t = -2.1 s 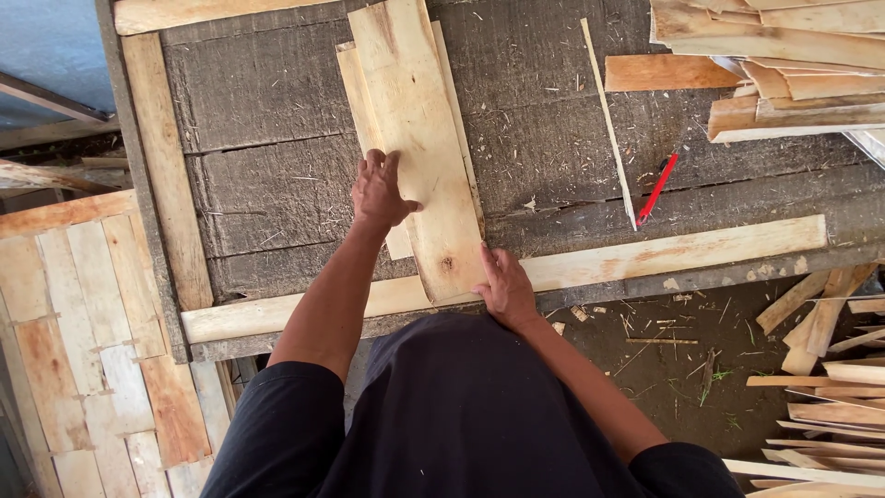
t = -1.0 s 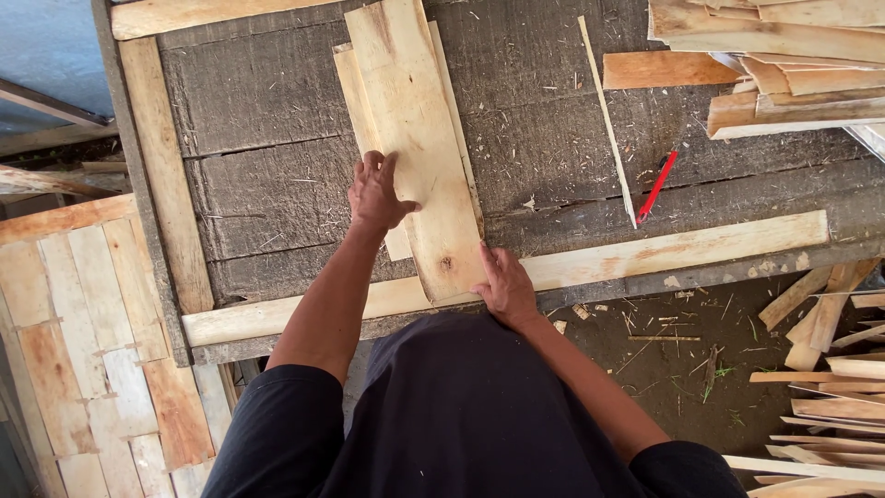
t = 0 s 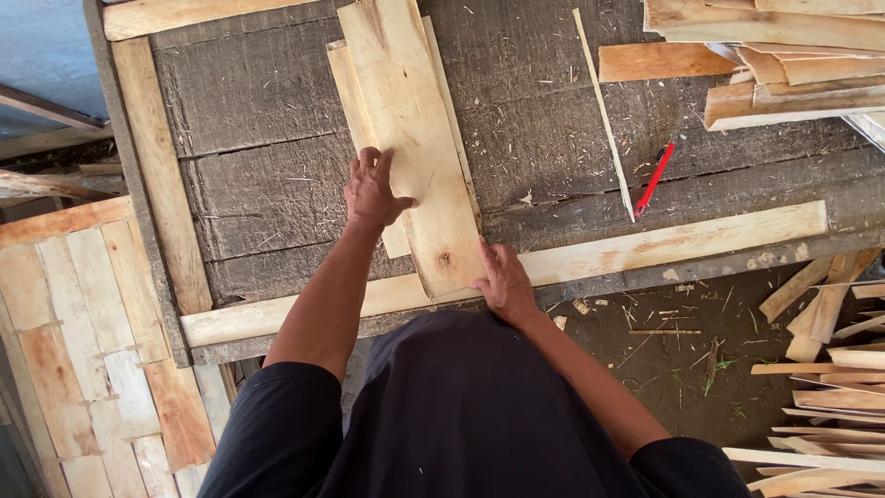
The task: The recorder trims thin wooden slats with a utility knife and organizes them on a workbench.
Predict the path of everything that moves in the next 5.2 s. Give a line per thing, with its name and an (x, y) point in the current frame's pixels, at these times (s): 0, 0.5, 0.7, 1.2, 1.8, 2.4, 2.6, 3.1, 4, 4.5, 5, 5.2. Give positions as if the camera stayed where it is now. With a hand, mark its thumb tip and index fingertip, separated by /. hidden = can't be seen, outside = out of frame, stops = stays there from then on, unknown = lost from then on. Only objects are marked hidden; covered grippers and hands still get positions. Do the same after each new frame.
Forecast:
red utility knife: (654, 180) (654, 180) (654, 180) (654, 180) (654, 180) (654, 180) (654, 180) (654, 180) (654, 180) (664, 187) (502, 161) (438, 97)
left hand: (416, 208)/(389, 150) (417, 209)/(390, 151) (417, 209)/(390, 151) (417, 209)/(390, 152) (417, 208)/(390, 151) (418, 208)/(390, 151) (417, 207)/(391, 150) (429, 205)/(387, 155) (432, 206)/(417, 131) (442, 204)/(412, 139) (431, 199)/(407, 122) (432, 200)/(410, 115)
right hand: (469, 284)/(483, 237) (471, 282)/(483, 238) (472, 282)/(483, 238) (471, 282)/(483, 238) (472, 282)/(484, 238) (472, 281)/(484, 237) (473, 281)/(483, 238) (471, 282)/(482, 239) (600, 218)/(623, 201) (645, 207)/(674, 193) (508, 192)/(515, 142) (457, 135)/(452, 78)

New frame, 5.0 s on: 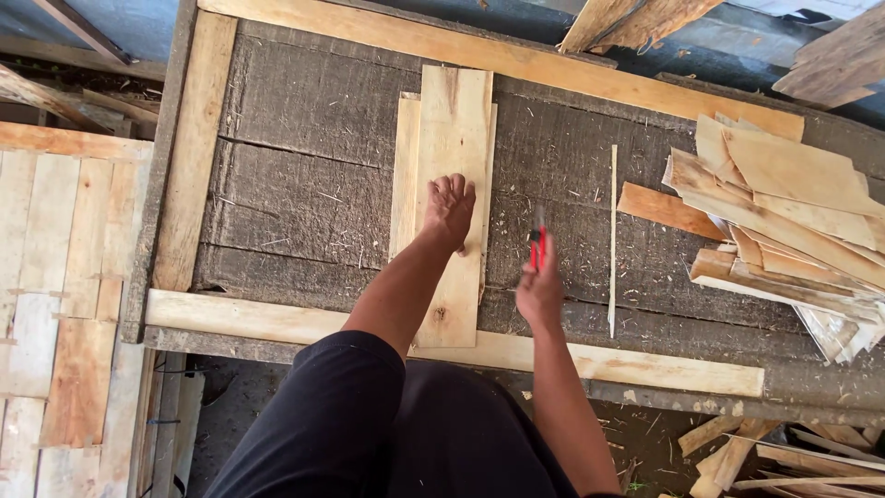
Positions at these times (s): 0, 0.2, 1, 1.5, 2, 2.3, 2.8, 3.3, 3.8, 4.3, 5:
red utility knife: (539, 246) (506, 176) (492, 124) (493, 126) (494, 140) (494, 154) (493, 178) (491, 208) (491, 240) (491, 271) (490, 311)
right hand: (531, 273)/(552, 233) (505, 210)/(521, 165) (481, 170)/(505, 122) (487, 166)/(505, 125) (494, 177)/(506, 139) (499, 197)/(507, 156) (496, 220)/(504, 180) (492, 252)/(503, 210) (493, 286)/(498, 244) (489, 322)/(499, 276) (486, 363)/(498, 317)

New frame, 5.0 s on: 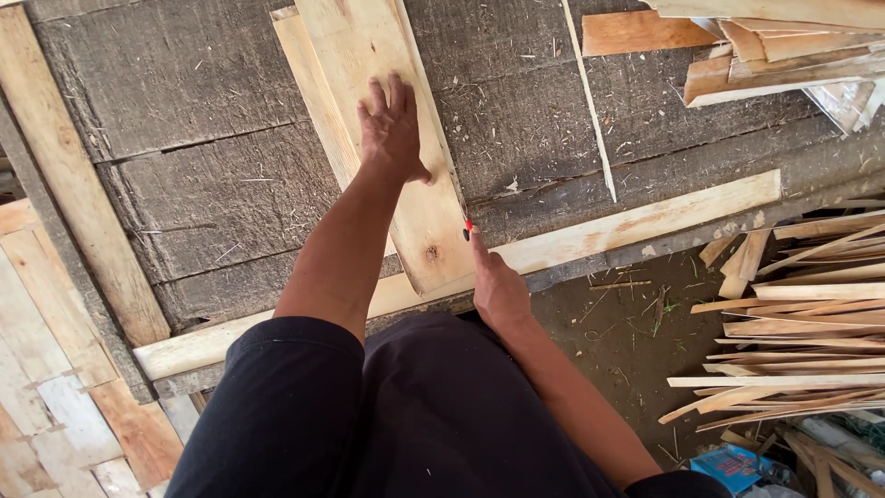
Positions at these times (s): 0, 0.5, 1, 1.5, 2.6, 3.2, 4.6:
red utility knife: (469, 228) (476, 260) (458, 138) (399, 10) (423, 92) (451, 194) (461, 182)
left hand: (431, 187)/(404, 82) (430, 189)/(403, 83) (426, 191)/(400, 88) (422, 191)/(399, 90) (425, 191)/(404, 90) (430, 195)/(404, 93) (432, 197)/(422, 102)
right hand: (483, 278)/(480, 228) (493, 305)/(486, 256) (473, 171)/(469, 119) (418, 69)/(414, 1) (445, 140)/(435, 89) (469, 239)/(459, 193) (473, 211)/(473, 167)

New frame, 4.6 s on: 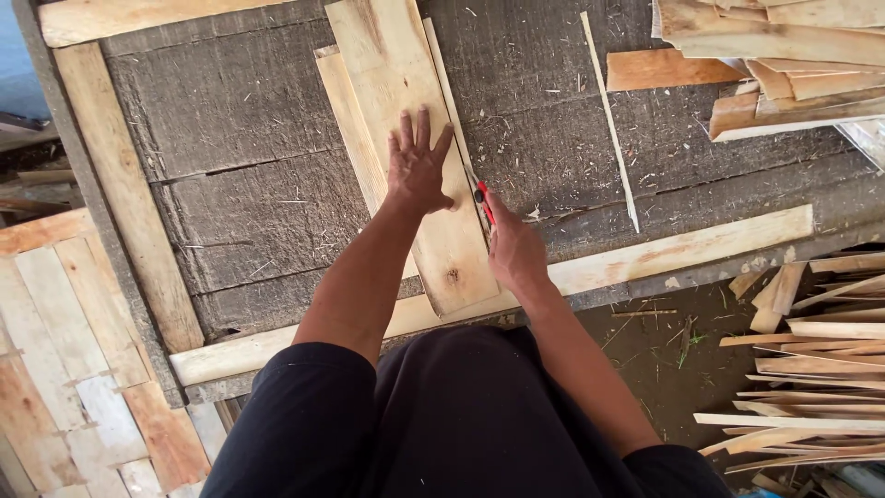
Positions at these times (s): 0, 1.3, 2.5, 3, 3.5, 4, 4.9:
red utility knife: (484, 199) (475, 199) (476, 193) (480, 217) (483, 202) (478, 213) (480, 205)
narrow wood strip with a dark tapered tip: (449, 108) (523, 108) stops
right hand: (495, 227)/(497, 185) (488, 242)/(485, 201) (488, 230)/(486, 187) (492, 253)/(490, 213) (490, 232)/(493, 191) (490, 247)/(488, 207) (488, 238)/(486, 202)

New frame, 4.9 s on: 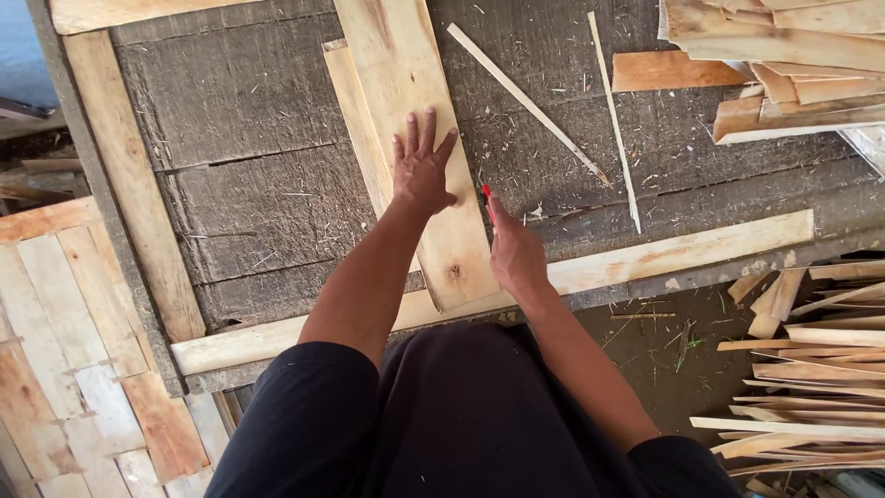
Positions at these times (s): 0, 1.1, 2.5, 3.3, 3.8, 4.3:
red utility knife: (488, 199) (484, 199) (570, 181) (586, 184) stops
long wide wooden slat with a dark knot: (420, 147) (419, 145) (430, 130) (433, 127) (332, 139) (281, 129)
long thin pale wood strip: (614, 122) (614, 122) (614, 122) (614, 122) (641, 87) (806, 353)
narrow wood strip with a dark tapered tip: (530, 105) (530, 105) (530, 105) (602, 74) (623, 80) (784, 339)
left hand: (456, 207)/(453, 127) (454, 206)/(452, 126) (430, 213)/(407, 196) (435, 248)/(433, 239) (388, 258)/(383, 251) (393, 245)/(386, 242)
right hand: (495, 233)/(494, 196) (494, 236)/(494, 195) (580, 190)/(583, 190) (621, 151)/(630, 148) (639, 170)/(646, 165) (727, 303)/(730, 308)

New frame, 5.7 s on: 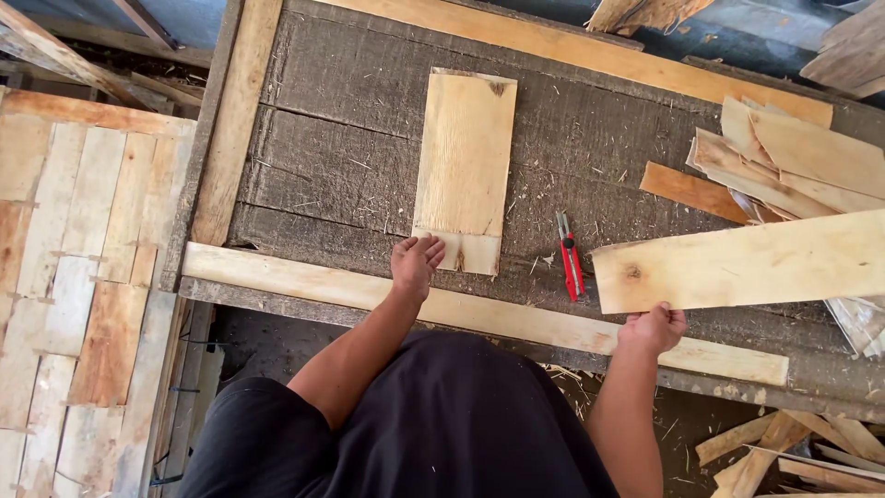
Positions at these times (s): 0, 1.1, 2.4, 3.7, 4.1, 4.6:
long wide wooden slat with a dark knot: (754, 263) (796, 251) stops
short yellowish veneer sheet with a dark corner spot: (466, 155) (505, 162) (375, 96) (353, 56) (343, 46) (346, 43)
short pale veneer sheet with grey stains: (467, 253) (467, 253) (488, 170) (512, 192) (547, 197) (524, 247)
left hand: (427, 236)/(421, 237) (460, 249)/(463, 255) (366, 141)/(358, 131) (341, 90)/(335, 100) (316, 89)/(301, 91) (326, 86)/(276, 51)
right hand: (663, 300)/(671, 301) (587, 246)/(587, 238) (463, 230)/(521, 188) (519, 235)/(529, 243) (583, 231)/(578, 234) (566, 233)/(576, 229)

